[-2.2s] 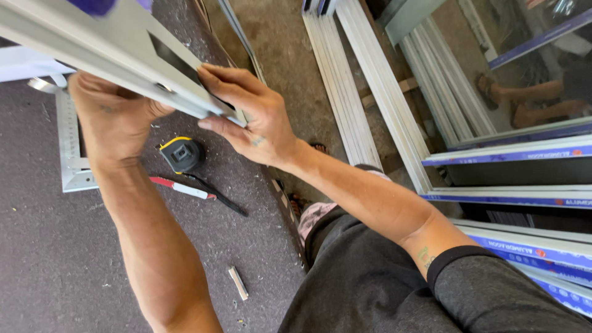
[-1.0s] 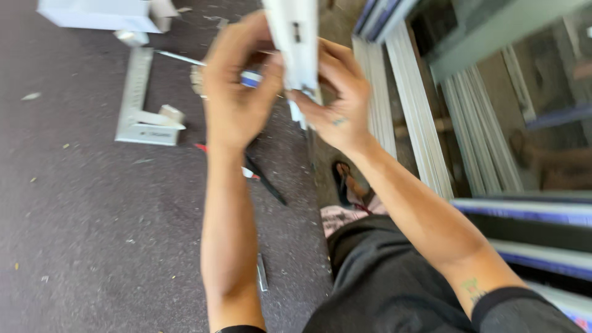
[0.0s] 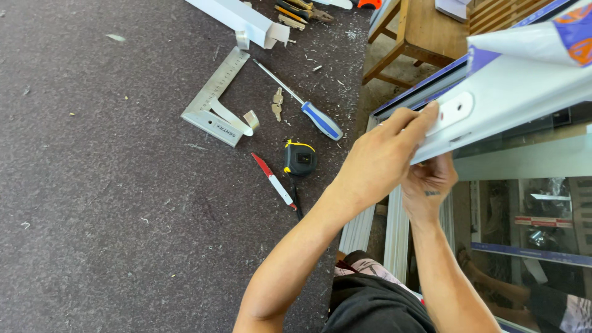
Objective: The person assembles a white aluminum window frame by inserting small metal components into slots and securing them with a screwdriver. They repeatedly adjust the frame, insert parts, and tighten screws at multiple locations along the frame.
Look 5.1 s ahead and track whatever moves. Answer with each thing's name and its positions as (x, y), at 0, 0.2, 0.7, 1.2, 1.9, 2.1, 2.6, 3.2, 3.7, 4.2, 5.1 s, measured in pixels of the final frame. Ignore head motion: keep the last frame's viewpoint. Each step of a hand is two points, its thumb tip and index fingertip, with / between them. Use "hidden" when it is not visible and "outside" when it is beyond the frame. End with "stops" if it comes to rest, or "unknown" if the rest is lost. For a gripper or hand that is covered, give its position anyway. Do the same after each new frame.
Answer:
white aluminum window frame: (481, 106) (462, 107) (394, 111) (320, 132) (326, 134) (328, 133) (321, 133) (314, 122) (324, 137) (344, 152) outside
left hand: (415, 146)/(433, 104) (412, 144)/(425, 106) (407, 158)/(405, 110) (381, 153)/(361, 134) (358, 159)/(331, 146) (364, 160)/(331, 145) (366, 155)/(330, 146) (384, 153)/(334, 145) (385, 160)/(336, 140) (340, 174)/(310, 177) (345, 116)/(332, 117)
right hand: (397, 154)/(425, 125) (398, 151)/(411, 131) (365, 167)/(359, 140) (344, 179)/(325, 156) (360, 181)/(324, 150) (348, 185)/(319, 156) (348, 190)/(321, 166) (345, 183)/(326, 167) (341, 186)/(316, 167) (339, 192)/(319, 179) (359, 134)/(353, 132)

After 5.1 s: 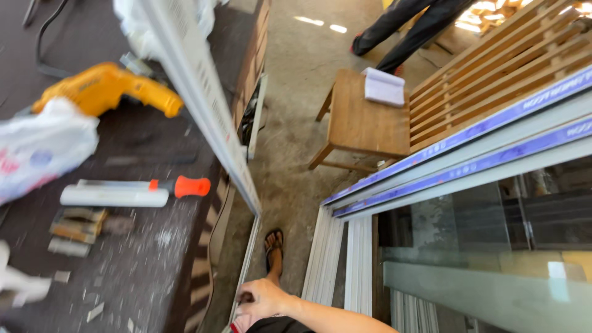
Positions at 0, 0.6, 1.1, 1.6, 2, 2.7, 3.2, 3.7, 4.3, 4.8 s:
left hand: (215, 294)/(206, 288) (291, 196)/(284, 184) (304, 86)/(298, 87) (343, 36)/(341, 37) (411, 39)/(411, 44) outside outside outside outside outside
right hand: (237, 314)/(237, 301) (325, 181)/(330, 187) (349, 93)/(351, 97) (357, 89)/(361, 92) (399, 77)/(396, 81) (510, 31)/(519, 36) outside outside/(584, 113) outside (581, 86)/outside

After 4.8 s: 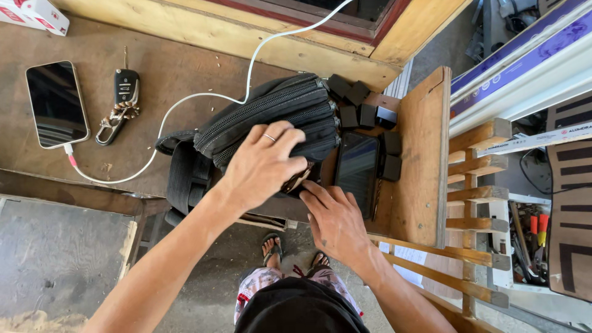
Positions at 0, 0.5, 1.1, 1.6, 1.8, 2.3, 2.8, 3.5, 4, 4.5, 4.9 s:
black zippered waist bag: (264, 125) (262, 122) (263, 120) (262, 120) (263, 119) (262, 124) (262, 126) (264, 132) (240, 131) hidden hidden
thin metal hex key: hidden hidden hidden (304, 181) (310, 185) (317, 193) (326, 197) (261, 199) (299, 234) (454, 314) outside
left hand: (292, 168)/(296, 165) (290, 156)/(291, 153) (293, 157)/(292, 154) (287, 157)/(292, 155) (285, 157)/(291, 154) (286, 163)/(291, 157) (288, 180)/(287, 166) (233, 181)/(216, 167) (206, 171)/(188, 164) (390, 262)/(388, 254) (511, 326)/(512, 322)
right hand: (313, 218)/(304, 193) (311, 216)/(304, 195) (300, 181)/(293, 177) (311, 176)/(312, 172) (315, 182)/(316, 177) (321, 190)/(323, 183) (334, 192)/(331, 186) (266, 200)/(272, 202) (308, 227)/(318, 190) outside outside

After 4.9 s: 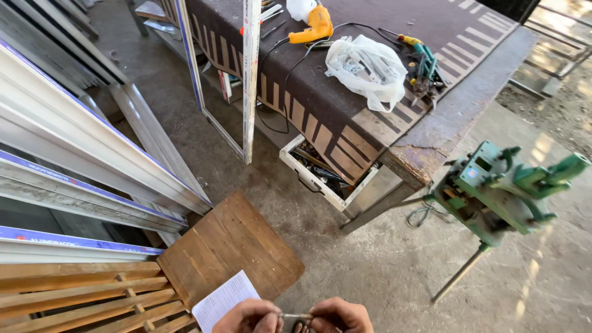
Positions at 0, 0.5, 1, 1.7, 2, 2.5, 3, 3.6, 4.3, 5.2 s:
white aluminum window frame: (248, 65) (248, 65) (248, 65) (248, 65) (248, 65) (248, 65) (259, 56) (216, 35) (205, 22) (200, 24)
thin metal hex key: (295, 316) (309, 219) (271, 127) (200, 60) (214, 36) outside outside outside outside outside
left hand: (271, 310)/(269, 307) (290, 221)/(290, 221) (258, 134)/(256, 133) (185, 58)/(184, 59) (196, 27)/(199, 27) outside outside outside outside outside
right hand: (316, 319)/(316, 316) (329, 216)/(327, 218) (283, 120)/(282, 120) (213, 63)/(213, 62) (231, 49)/(230, 45) (171, 1)/outside outside outside outside outside

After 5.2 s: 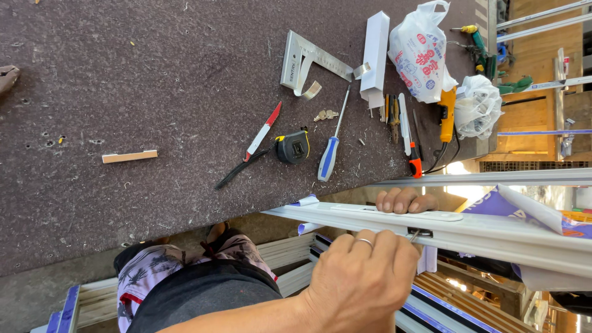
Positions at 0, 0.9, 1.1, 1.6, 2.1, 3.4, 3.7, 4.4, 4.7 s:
left hand: (401, 270)/(391, 256) (398, 273)/(384, 253) (405, 259)/(397, 255) (398, 251)/(381, 247) (400, 259)/(399, 253) (400, 249)/(401, 241) (406, 263)/(397, 254) (401, 267)/(388, 264) (402, 263)/(390, 261)
right hand: (405, 241)/(415, 209) (404, 242)/(414, 209) (404, 242)/(414, 209) (406, 246)/(416, 214) (389, 266)/(402, 234) (411, 234)/(418, 205) (414, 232)/(420, 203) (413, 235)/(425, 202) (419, 240)/(431, 206)

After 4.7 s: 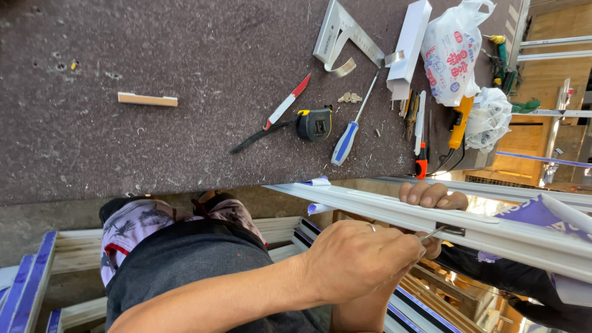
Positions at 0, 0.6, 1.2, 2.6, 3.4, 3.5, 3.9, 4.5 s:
left hand: (418, 256)/(406, 252) (426, 254)/(415, 248) (425, 239)/(410, 250) (424, 243)/(404, 239) (431, 244)/(400, 244) (427, 241)/(403, 244) (433, 243)/(404, 245) (424, 243)/(415, 231)
right hand: (428, 237)/(447, 206) (442, 231)/(450, 203) (448, 232)/(448, 204) (434, 232)/(448, 203) (434, 234)/(447, 204) (435, 239)/(446, 205) (435, 233)/(446, 205) (462, 221)/(447, 204)

